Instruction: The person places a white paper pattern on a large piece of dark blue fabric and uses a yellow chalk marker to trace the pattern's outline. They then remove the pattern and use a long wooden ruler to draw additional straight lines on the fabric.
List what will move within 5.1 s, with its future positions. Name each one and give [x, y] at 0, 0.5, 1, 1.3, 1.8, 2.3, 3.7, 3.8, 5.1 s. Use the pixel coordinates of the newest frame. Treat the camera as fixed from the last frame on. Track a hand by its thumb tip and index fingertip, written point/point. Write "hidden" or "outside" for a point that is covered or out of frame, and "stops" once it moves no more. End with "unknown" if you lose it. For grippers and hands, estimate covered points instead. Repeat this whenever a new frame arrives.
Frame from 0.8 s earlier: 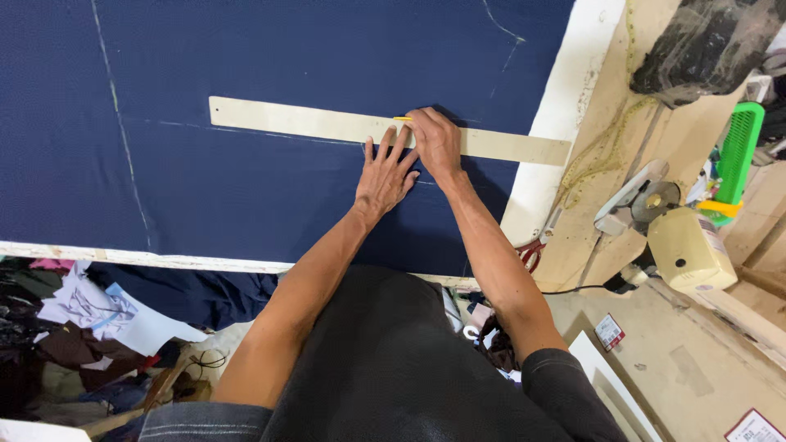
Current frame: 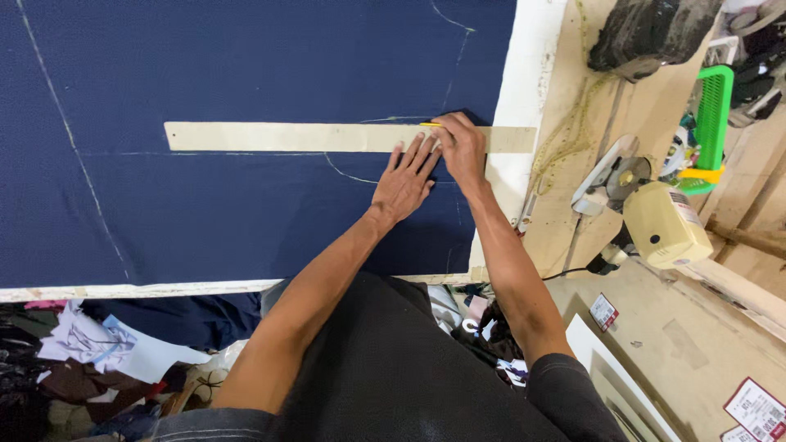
long pale wooden ruler: [351, 138] [352, 138] [351, 138] [347, 137] [347, 171] [340, 186] [318, 195] [320, 199] [337, 196]
yellow chalk marker: [430, 124] [485, 127] [498, 150] [486, 154] [496, 173] [575, 109] hidden hidden [493, 150]
yellow measuring tape: [562, 138] [562, 138] [562, 138] [562, 138] [562, 138] [562, 138] [521, 68] [488, 93] [470, 157]
left hand: [432, 184]/[437, 148] [434, 183]/[446, 147] [327, 149]/[317, 114] [303, 150]/[293, 117] [297, 164]/[301, 158] [302, 181]/[302, 159] [300, 211]/[300, 195] [344, 197]/[342, 173] [354, 138]/[358, 142]
right hand: [438, 126]/[436, 120] [494, 128]/[489, 123] [499, 152]/[505, 138] [488, 161]/[497, 140] [500, 177]/[505, 165] [567, 97]/[572, 100] [541, 66]/[548, 63] [514, 82]/[508, 77] [484, 164]/[487, 157]

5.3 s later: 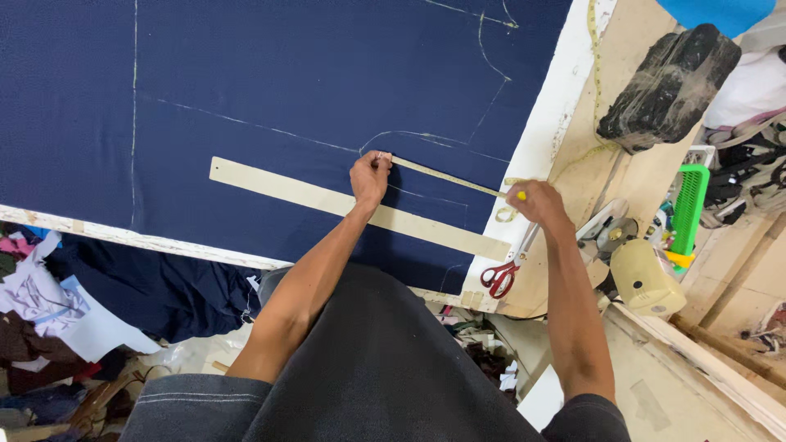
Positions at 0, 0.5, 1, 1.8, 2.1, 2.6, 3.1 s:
yellow chalk marker: [521, 195] [525, 192] [537, 189] [543, 177] stops
yellow measuring tape: [497, 193] [500, 185] [509, 177] [538, 172] stops
left hand: [387, 154]/[388, 158] [401, 184]/[411, 155] [419, 187]/[414, 153] [424, 183]/[420, 148] stops
right hand: [509, 200]/[511, 197] [511, 193]/[512, 191] [522, 186]/[524, 185] [531, 178]/[535, 177] stops

